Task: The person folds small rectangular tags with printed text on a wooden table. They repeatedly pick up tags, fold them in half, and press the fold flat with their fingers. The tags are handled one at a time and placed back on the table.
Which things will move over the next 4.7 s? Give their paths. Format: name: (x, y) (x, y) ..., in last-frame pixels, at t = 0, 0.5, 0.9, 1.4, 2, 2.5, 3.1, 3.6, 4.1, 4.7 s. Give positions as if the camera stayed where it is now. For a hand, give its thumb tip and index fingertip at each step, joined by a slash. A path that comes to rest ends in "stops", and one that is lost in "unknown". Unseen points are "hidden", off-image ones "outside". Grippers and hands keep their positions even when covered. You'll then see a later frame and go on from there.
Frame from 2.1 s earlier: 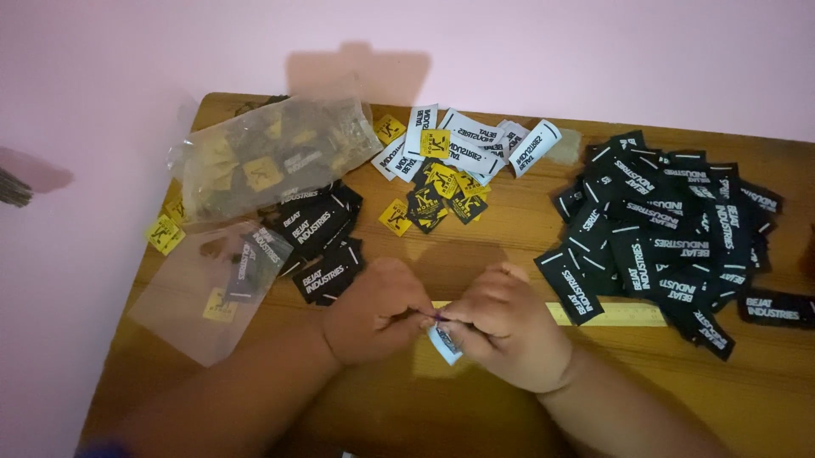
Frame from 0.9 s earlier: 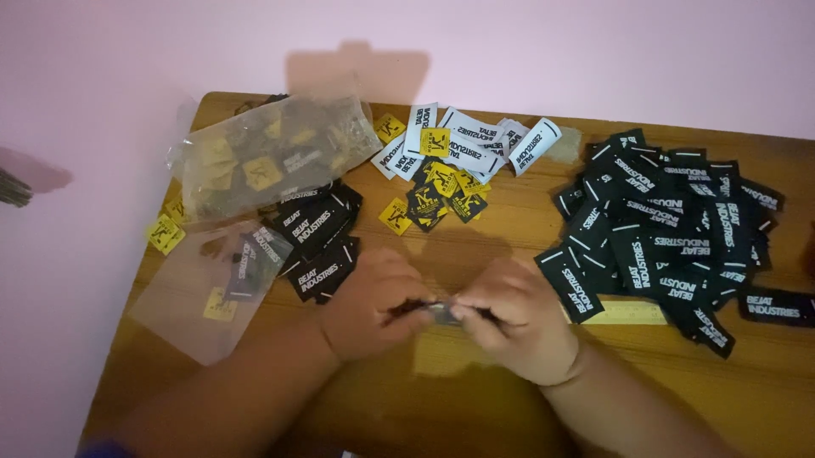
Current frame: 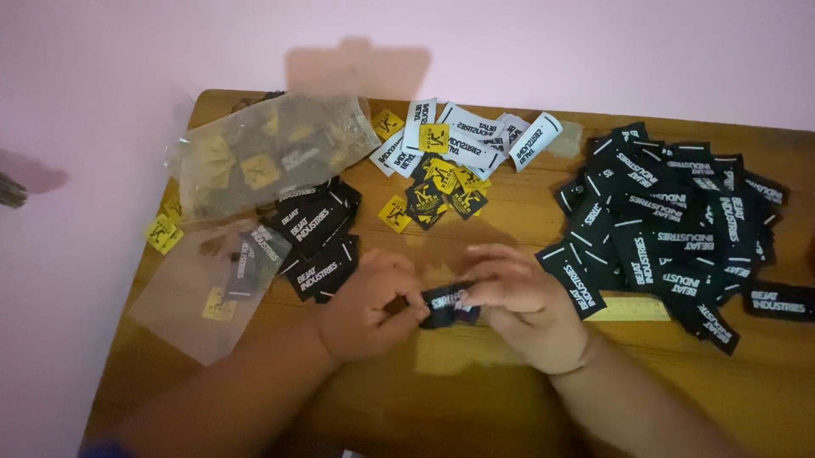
black woven tag with white text: (448, 304) (446, 277) (446, 277) (447, 277) (463, 242) (453, 281) (447, 255) (447, 266) stops
left hand: (428, 310)/(421, 301) (422, 284)/(420, 284) (415, 294)/(421, 283) (413, 300)/(417, 280) (418, 302)/(423, 288) (430, 317)/(428, 276) (424, 305)/(422, 284) (413, 308)/(412, 277) (415, 307)/(412, 276) (415, 306)/(408, 282)
right hand: (479, 298)/(462, 301) (470, 277)/(466, 275) (475, 281)/(470, 274) (475, 287)/(473, 274) (484, 269)/(483, 264) (459, 303)/(459, 284) (461, 313)/(462, 283) (457, 304)/(468, 293) (466, 301)/(473, 293) (463, 306)/(483, 286)

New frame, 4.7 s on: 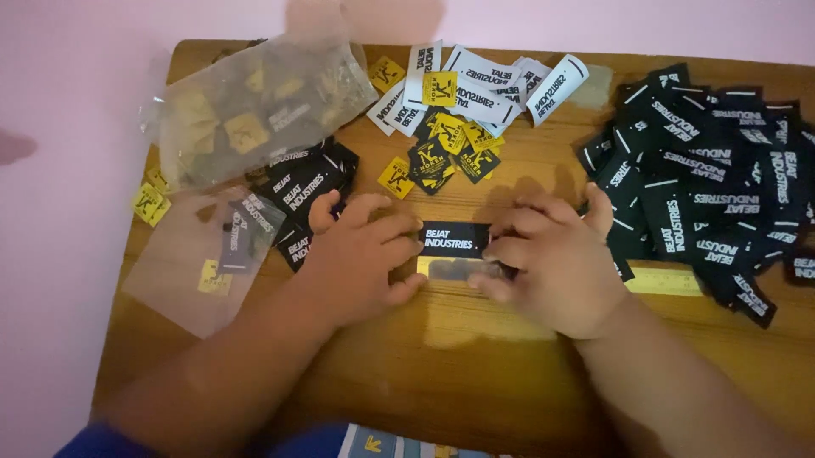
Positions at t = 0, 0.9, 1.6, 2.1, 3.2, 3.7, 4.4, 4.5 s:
black woven tag with white text: (455, 239) (466, 251) (438, 296) (542, 176) (567, 175) stops
black woven tag with white text: (297, 244) (297, 244) hidden hidden (272, 382) (267, 375) outside outside
metal ruler: (564, 275) (564, 275) (564, 275) (564, 275) (536, 352) (549, 361) (561, 392) (561, 392)
left hand: (420, 279)/(412, 252) (423, 273)/(422, 257) (367, 215)/(366, 195) (371, 225)/(346, 200) (294, 321)/(287, 289) (300, 312)/(295, 277) (354, 378)/(362, 368) (384, 401)/(389, 394)
right hand: (472, 278)/(494, 257) (478, 263)/(485, 234) (461, 292)/(465, 268) (544, 238)/(598, 174) (441, 412)/(457, 344) (456, 400)/(474, 349) (605, 404)/(507, 353) (597, 397)/(500, 351)

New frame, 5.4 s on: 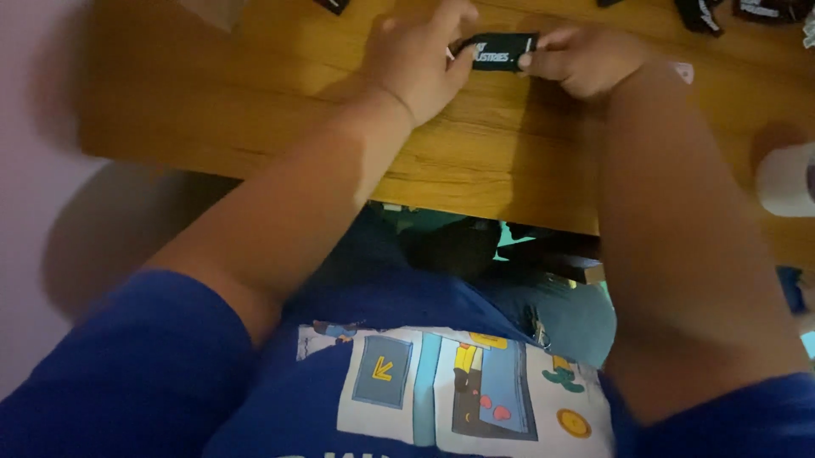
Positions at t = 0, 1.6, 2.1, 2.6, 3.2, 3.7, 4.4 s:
black woven tag with white text: (497, 52) outside (487, 3) (483, 6) (485, 34) (481, 38) outside
left hand: (472, 50)/(473, 21) outside outside (455, 3)/(460, 1) (453, 36)/(464, 26) (445, 46)/(458, 32) (450, 16)/(452, 12)
right hand: (523, 62)/(531, 63) (509, 2)/outside outside/(557, 18) outside (524, 45)/(521, 20) (523, 49)/(522, 17) (489, 45)/(482, 16)

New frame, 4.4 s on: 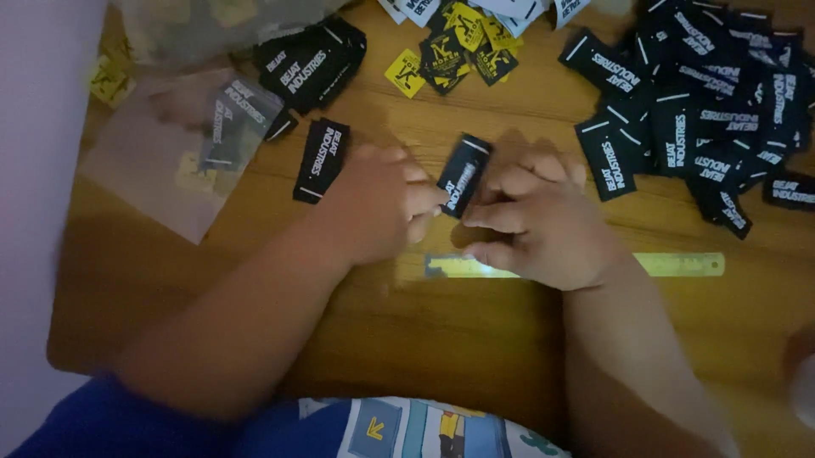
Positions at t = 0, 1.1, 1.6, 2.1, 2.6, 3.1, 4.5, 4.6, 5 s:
black woven tag with white text: (463, 176) (471, 168) (469, 167) (506, 158) (483, 183) (492, 190) (486, 194) (486, 195) (487, 184)
left hand: (431, 212)/(435, 202) (434, 226)/(448, 192) (438, 224)/(437, 207) (436, 228)/(454, 170) (436, 226)/(452, 194) (437, 227)/(451, 189) (438, 228)/(451, 183) (436, 227)/(450, 190) (437, 229)/(447, 198)
right hand: (472, 255)/(466, 222) (486, 231)/(471, 214) (487, 230)/(472, 213) (489, 200)/(508, 190) (495, 203)/(499, 180) (511, 204)/(503, 196) (509, 220)/(509, 196) (509, 219)/(510, 195) (517, 193)/(520, 168)

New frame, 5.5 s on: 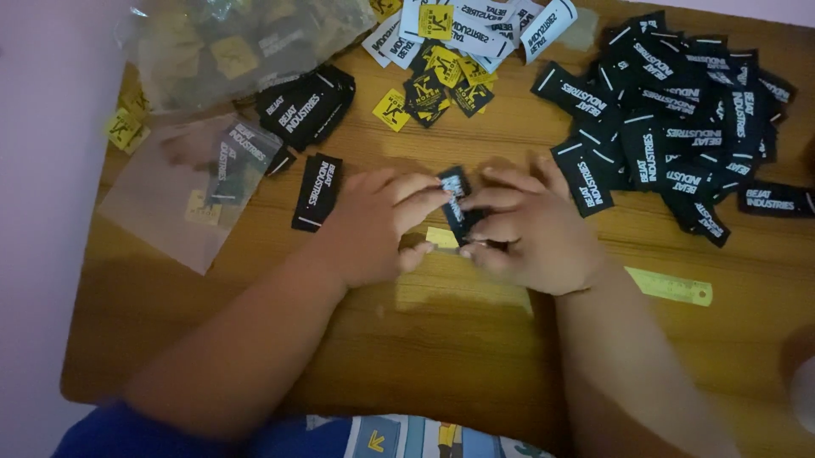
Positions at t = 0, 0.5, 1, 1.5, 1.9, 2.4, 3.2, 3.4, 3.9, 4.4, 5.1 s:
black woven tag with white text: (458, 204) (466, 200) (467, 220) (465, 218) (471, 228) (701, 90) (687, 126) stops
black woven tag with white text: (318, 192) (318, 192) (318, 192) (318, 192) (318, 192) (350, 205) (409, 229) (430, 219) (455, 209) (459, 221) (448, 226)
left hand: (427, 248)/(447, 193) (429, 248)/(439, 206) (429, 252)/(432, 220) (428, 249)/(426, 224) (413, 215)/(415, 184) (338, 168)/(324, 161) (411, 193)/(401, 175) (428, 202)/(422, 179) (435, 224)/(423, 217) (423, 247)/(438, 203) (425, 226)/(433, 207)
right hand: (464, 259)/(475, 252) (504, 219)/(490, 211) (503, 230)/(490, 232) (478, 235)/(491, 194) (495, 216)/(497, 210) (700, 137)/(733, 115) (421, 274)/(423, 222) (441, 239)/(445, 228) (491, 224)/(476, 205) (476, 237)/(474, 222) (470, 227)/(466, 194)

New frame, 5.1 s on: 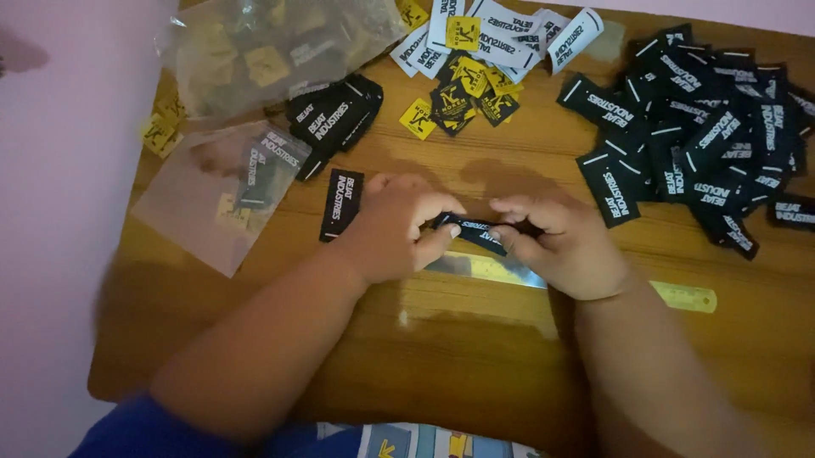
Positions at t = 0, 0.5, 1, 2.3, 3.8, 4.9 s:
black woven tag with white text: (474, 233) (478, 230) (491, 245) (468, 236) (462, 240) (444, 221)
left hand: (451, 233)/(458, 214) (465, 250)/(460, 235) (473, 262)/(472, 220) (431, 239)/(432, 236) (426, 248)/(429, 243) (452, 241)/(436, 240)
right hand: (495, 234)/(493, 201) (492, 232)/(497, 218) (500, 237)/(489, 223) (495, 246)/(492, 235) (494, 257)/(490, 246) (475, 258)/(476, 233)

